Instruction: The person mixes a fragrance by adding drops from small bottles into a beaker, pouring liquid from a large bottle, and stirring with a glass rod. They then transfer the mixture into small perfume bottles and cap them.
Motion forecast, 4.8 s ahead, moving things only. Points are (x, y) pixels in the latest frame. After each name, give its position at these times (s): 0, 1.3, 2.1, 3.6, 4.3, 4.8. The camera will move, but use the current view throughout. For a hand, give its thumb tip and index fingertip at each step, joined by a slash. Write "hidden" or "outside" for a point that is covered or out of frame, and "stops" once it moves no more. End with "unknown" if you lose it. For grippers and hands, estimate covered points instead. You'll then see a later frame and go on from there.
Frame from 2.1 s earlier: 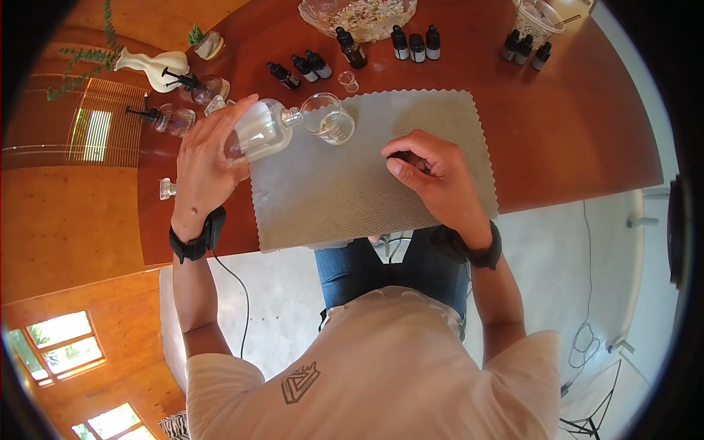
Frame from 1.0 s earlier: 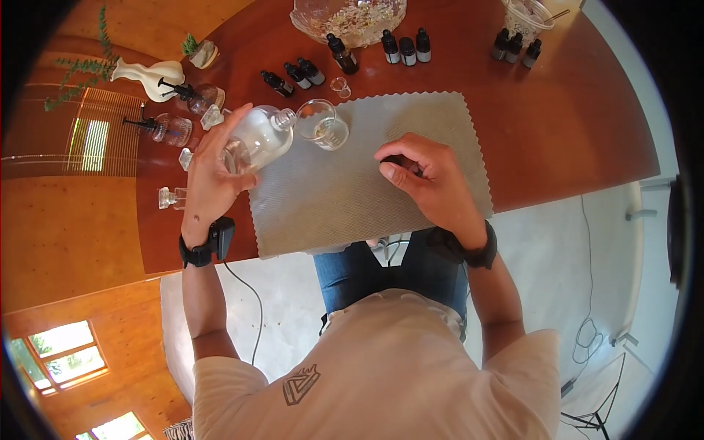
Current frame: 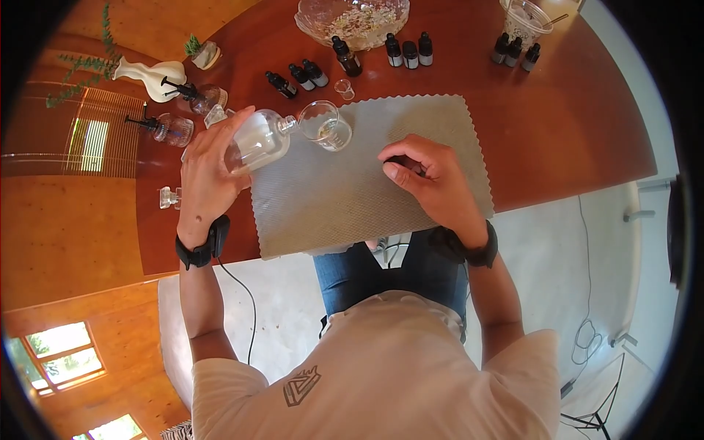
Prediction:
large clear bottle with white label: (256, 142) (259, 140) (259, 141) (232, 126) (236, 130) (225, 131)
black screw cap: (404, 165) (406, 167) (405, 166) (184, 114) (170, 126) (186, 101)
left hand: (244, 174)/(253, 111) (244, 171)/(259, 107) (249, 182)/(255, 111) (237, 174)/(207, 103) stops
right hand: (388, 168)/(385, 160) (391, 170)/(387, 160) (390, 170)/(386, 160) (184, 106)/(197, 85) (159, 132)/(193, 95) (178, 119)/(200, 94)

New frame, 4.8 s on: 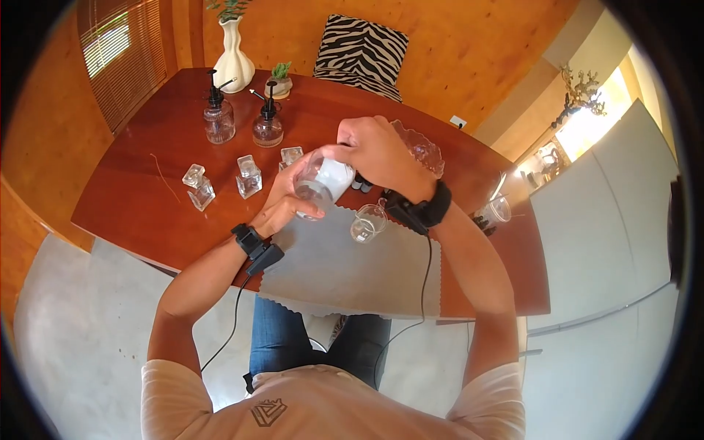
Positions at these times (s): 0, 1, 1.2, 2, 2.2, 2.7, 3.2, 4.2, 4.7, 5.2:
large clear bottle with white label: (324, 181) (344, 129) (339, 139) stops
black screw cap: (344, 146) (358, 99) (349, 109) stops
glass stirring rod: hidden hidden hidden hidden hidden (532, 202) (382, 211) (384, 216) (387, 213) (383, 209)
left hand: (322, 215)/(329, 151) (344, 219)/(354, 189) (343, 219)/(356, 198) (338, 211)/(349, 205) (339, 208)/(348, 204) (336, 212)/(349, 204) (344, 226)/(356, 196) (368, 244)/(378, 213) stops
right hand: (327, 149)/(348, 149) (350, 103)/(355, 100) (342, 116)/(346, 110) (529, 209)/(524, 215) (524, 204)/(518, 210) (551, 206)/(545, 203) (399, 206)/(393, 211) (399, 208)/(395, 213) (398, 201)/(397, 209) (396, 199)/(387, 206)

